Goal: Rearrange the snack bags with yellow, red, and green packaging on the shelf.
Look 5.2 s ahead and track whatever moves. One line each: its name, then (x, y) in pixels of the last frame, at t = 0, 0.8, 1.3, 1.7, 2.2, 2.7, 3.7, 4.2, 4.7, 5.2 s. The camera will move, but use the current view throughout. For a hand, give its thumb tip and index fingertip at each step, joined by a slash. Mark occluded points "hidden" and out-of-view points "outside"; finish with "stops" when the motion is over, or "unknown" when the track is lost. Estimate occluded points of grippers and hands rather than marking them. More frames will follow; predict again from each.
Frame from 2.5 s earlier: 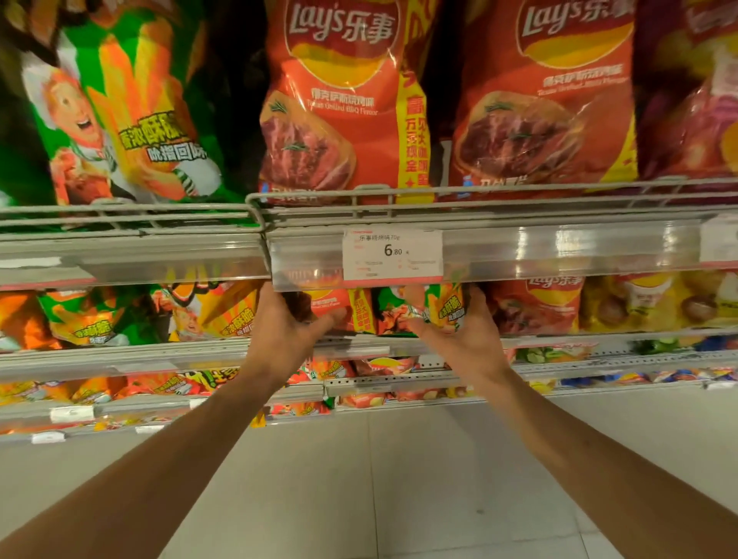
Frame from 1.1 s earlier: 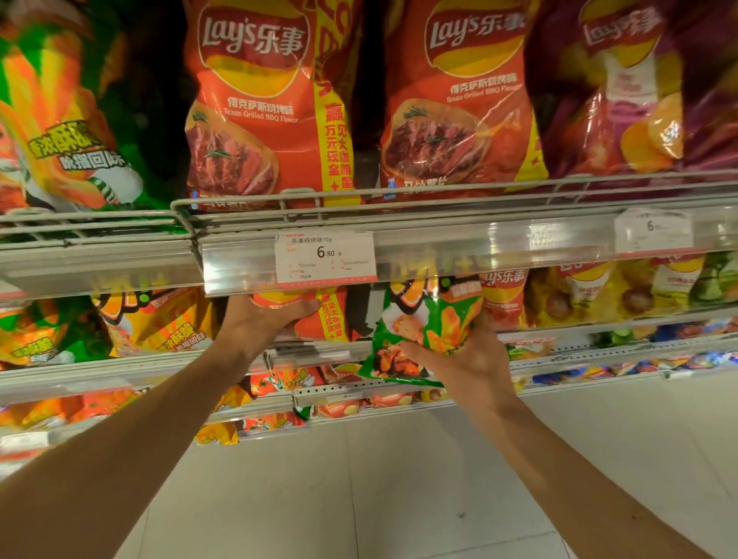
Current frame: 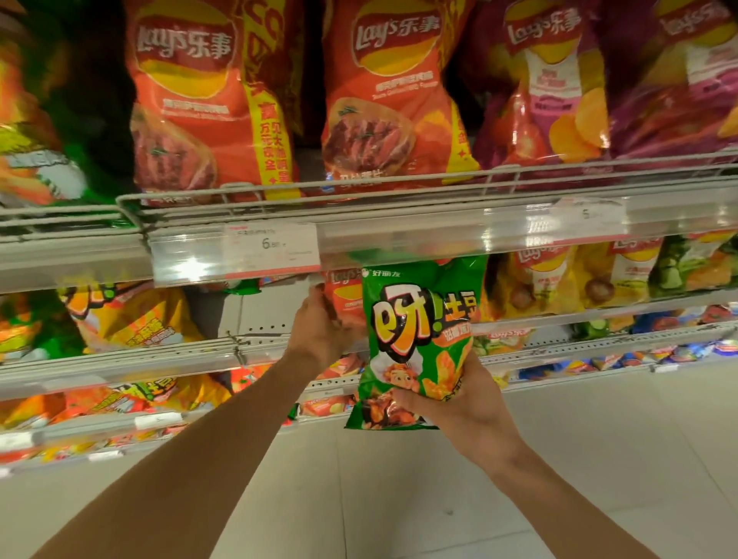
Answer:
red Lay's chip bag: (346, 294) (383, 299) stops
green potato stick bag: (417, 340) (220, 318) (224, 302) (219, 304) (229, 306) stops
yellow potato stick bag: (129, 317) (129, 317) (129, 317) (129, 317) (129, 317) (129, 317) (55, 324) (120, 357) (205, 373) (144, 403)
green potato stick bag: (29, 328) (29, 328) (29, 328) (29, 328) (29, 328) (29, 328) (21, 329) (44, 324) (120, 310) (122, 307)
left hand: (362, 330)/(335, 297) (170, 409)/(160, 350) (164, 415)/(150, 362) (166, 416)/(155, 364) (179, 394)/(155, 340) (34, 408)/(28, 366) (5, 330)/outside (40, 329)/outside (139, 314)/(104, 325) (132, 333)/(98, 309)
right hand: (394, 398)/(425, 348) (217, 332)/(250, 301) (226, 299)/(242, 296) (212, 317)/(229, 302) (226, 329)/(273, 294) (134, 369)/(170, 325) (18, 319)/(123, 279) (64, 392)/(162, 338) (152, 418)/(247, 366) (86, 456)/(194, 388)

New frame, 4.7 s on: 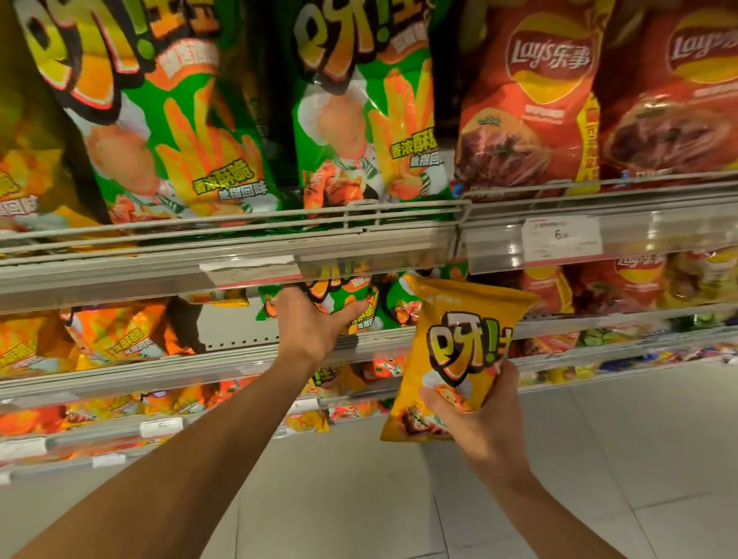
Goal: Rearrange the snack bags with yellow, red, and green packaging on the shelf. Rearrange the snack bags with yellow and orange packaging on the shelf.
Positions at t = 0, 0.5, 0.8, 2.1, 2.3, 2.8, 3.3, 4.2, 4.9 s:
yellow potato stick bag: (457, 355) (422, 380) (305, 403) (211, 319) (211, 321) (225, 321) stops
green potato stick bag: (329, 300) (329, 296) (356, 304) stops
orange potato stick bag: (121, 334) (121, 334) (121, 334) (121, 334) (121, 334) (121, 334) (115, 334) (108, 331) (156, 366)
yellow potato stick bag: (29, 343) (29, 343) (29, 343) (29, 343) (29, 343) (29, 343) (33, 341) outside (88, 332)
left hand: (365, 302)/(329, 314) (362, 320)/(311, 298) (212, 344)/(202, 340) (156, 413)/(132, 354) (156, 411)/(132, 352) (68, 412)/(56, 376) outside outside (94, 340)/(71, 316)
right hand: (420, 396)/(475, 350) (383, 429)/(441, 369) (253, 460)/(326, 399) (171, 326)/(254, 288) (182, 338)/(258, 301) (149, 384)/(192, 353) (40, 355)/(135, 312) (30, 330)/(125, 296) (94, 411)/(159, 353)

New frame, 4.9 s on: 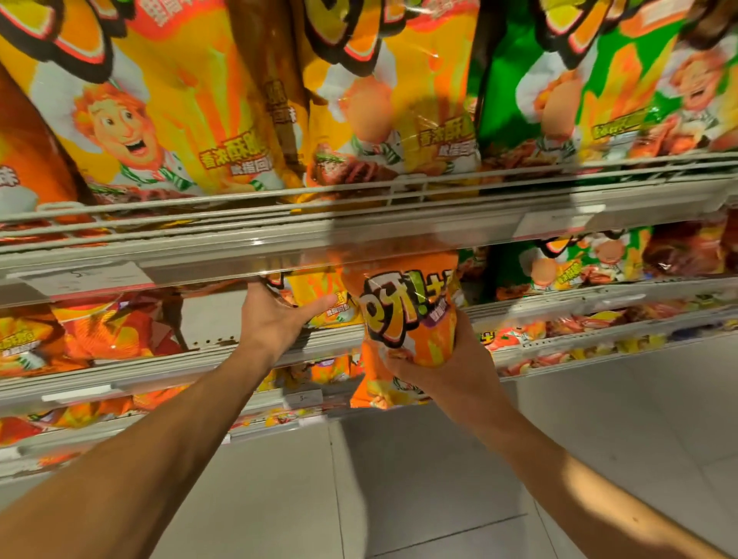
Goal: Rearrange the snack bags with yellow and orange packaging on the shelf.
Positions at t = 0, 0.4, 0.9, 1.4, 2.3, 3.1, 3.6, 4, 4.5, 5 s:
orange potato stick bag: (404, 323) (451, 329) (346, 360) (199, 339) (203, 315) (128, 325) stops
red Haoyouqu chip bag: (113, 328) (113, 328) (113, 328) (113, 328) (113, 328) (113, 328) (113, 328) (112, 326) (52, 335) (142, 363)
orange potato stick bag: (25, 343) (25, 343) (25, 343) (25, 343) (25, 343) (25, 343) (7, 347) (31, 342) (9, 345) (81, 334)
left hand: (337, 300)/(292, 281) (349, 306)/(316, 290) (283, 356)/(262, 328) (136, 414)/(115, 362) (153, 410)/(121, 357) (28, 407)/(31, 388) outside outside outside (46, 328)/(23, 313)
right hand: (383, 360)/(422, 308) (433, 382)/(469, 328) (330, 411)/(373, 347) (158, 361)/(232, 311) (183, 320)/(242, 276) (125, 363)/(150, 337) (75, 337)/(128, 286) (80, 325)/(123, 293) (30, 319)/(56, 310) (104, 401)/(149, 358)

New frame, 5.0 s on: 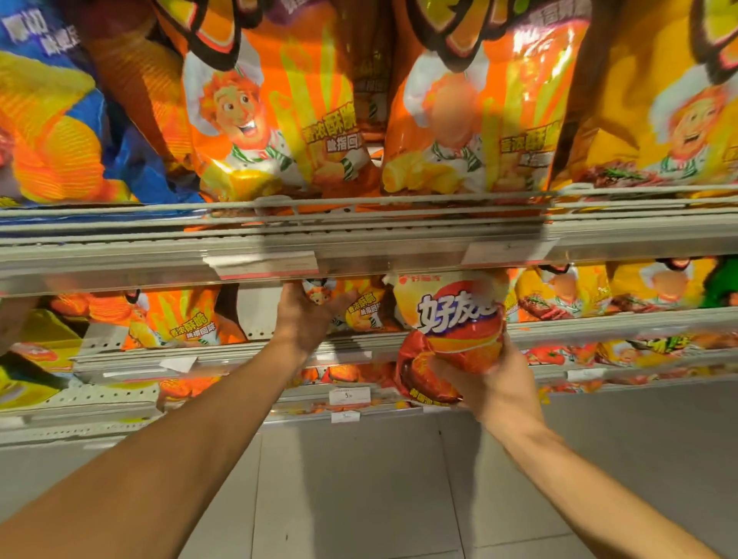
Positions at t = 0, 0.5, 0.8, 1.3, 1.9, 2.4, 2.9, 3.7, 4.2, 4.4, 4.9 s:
red Haoyouqu chip bag: (450, 334) (510, 337) (496, 338) (336, 336) (286, 308) (285, 308) (281, 311) (277, 309) (283, 307) (285, 308) (245, 307)
orange potato stick bag: (346, 304) (397, 300) (394, 300) (385, 301) stops
orange potato stick bag: (175, 318) (175, 318) (175, 318) (175, 318) (175, 318) (175, 318) (175, 318) (187, 312) (198, 312) (192, 311) (95, 376)
left hand: (353, 296)/(332, 280) (405, 296)/(377, 280) (417, 316)/(374, 295) (247, 403)/(230, 358) (221, 391)/(210, 351) (231, 395)/(212, 348) (218, 398)/(204, 338) (186, 339)/(140, 309) (211, 312)/(182, 296) (197, 296)/(172, 299) (111, 413)/(57, 375)
right hand: (430, 365)/(454, 330) (489, 372)/(514, 333) (467, 375)/(501, 332) (312, 369)/(347, 323) (265, 299)/(311, 279) (262, 311)/(315, 283) (278, 340)/(324, 303) (268, 326)/(308, 299) (263, 310)/(310, 286) (266, 308)/(316, 284) (227, 303)/(280, 283)

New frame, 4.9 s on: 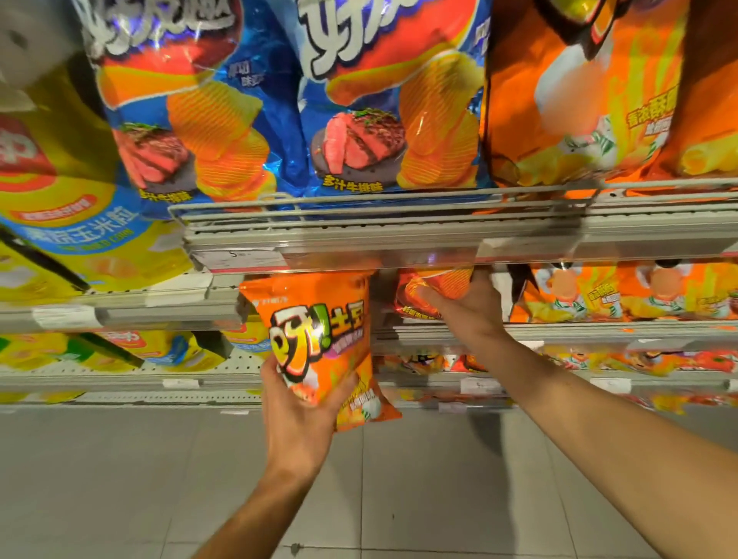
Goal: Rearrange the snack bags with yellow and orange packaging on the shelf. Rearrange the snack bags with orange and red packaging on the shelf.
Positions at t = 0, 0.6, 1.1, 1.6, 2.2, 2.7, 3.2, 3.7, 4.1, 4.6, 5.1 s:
red Haoyouqu chip bag: (432, 292) (365, 291) (377, 293) stops
orange potato stick bag: (323, 346) (287, 419) (447, 323) (484, 291) (490, 292) (469, 283) stops
orange potato stick bag: hidden hidden hidden hidden (433, 364) (433, 364) (433, 364) (424, 365) (422, 357) (423, 347) (418, 364)
red Haoyouqu chip bag: hidden hidden hidden hidden (503, 363) (503, 363) (503, 363) (497, 358) (496, 351) (493, 349) (494, 360)
left hand: (361, 378)/(299, 342) (321, 463)/(265, 422) (487, 348)/(424, 305) (496, 266)/(481, 261) (506, 272)/(482, 257) (462, 384)/(436, 366) (450, 375)/(406, 355) (443, 375)/(392, 350) (442, 376)/(383, 338) (448, 366)/(399, 334) (445, 371)/(397, 349)
right hand: (416, 287)/(453, 270) (347, 298)/(392, 278) (536, 329)/(546, 348) (566, 319)/(549, 335) (563, 318)/(544, 329) (523, 387)/(523, 395) (512, 363)/(526, 351) (503, 351)/(533, 331) (485, 361)/(529, 326) (475, 360)/(504, 331) (481, 360)/(504, 338)

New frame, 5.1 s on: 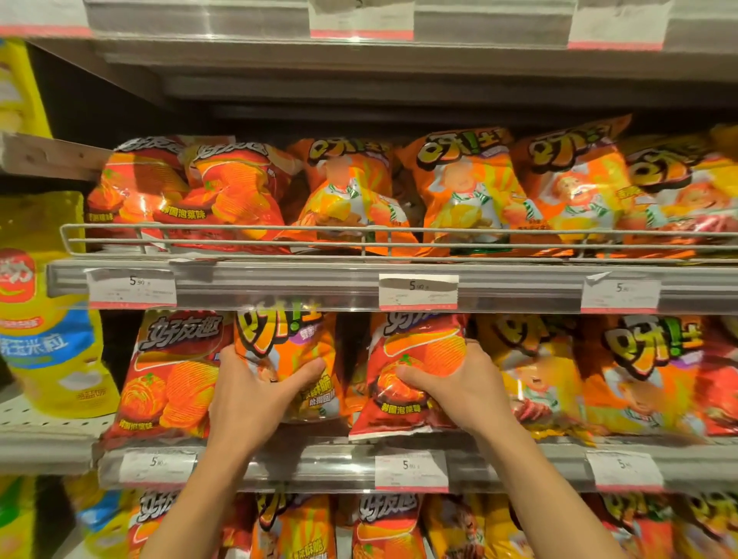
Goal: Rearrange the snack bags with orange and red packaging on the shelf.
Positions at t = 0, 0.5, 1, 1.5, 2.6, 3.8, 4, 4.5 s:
orange potato stick bag: (288, 360) (346, 364) (410, 366) (404, 366) (411, 375) stops
red Haoyouqu chip bag: (413, 369) (492, 393) (562, 415) (513, 421) (292, 370) (298, 374) stops
left hand: (327, 362)/(261, 345) (383, 367)/(315, 356) (451, 374)/(368, 364) (437, 407)/(372, 378) (241, 482)/(248, 441) (500, 429)/(496, 406) (542, 407)/(509, 369) (553, 383)/(512, 388)
right hand: (392, 367)/(431, 359) (466, 406)/(494, 380) (539, 436)/(572, 400) (490, 453)/(521, 402) (261, 393)/(330, 363) (618, 422)/(624, 418) (666, 414)/(698, 405) (616, 395)/(650, 362)

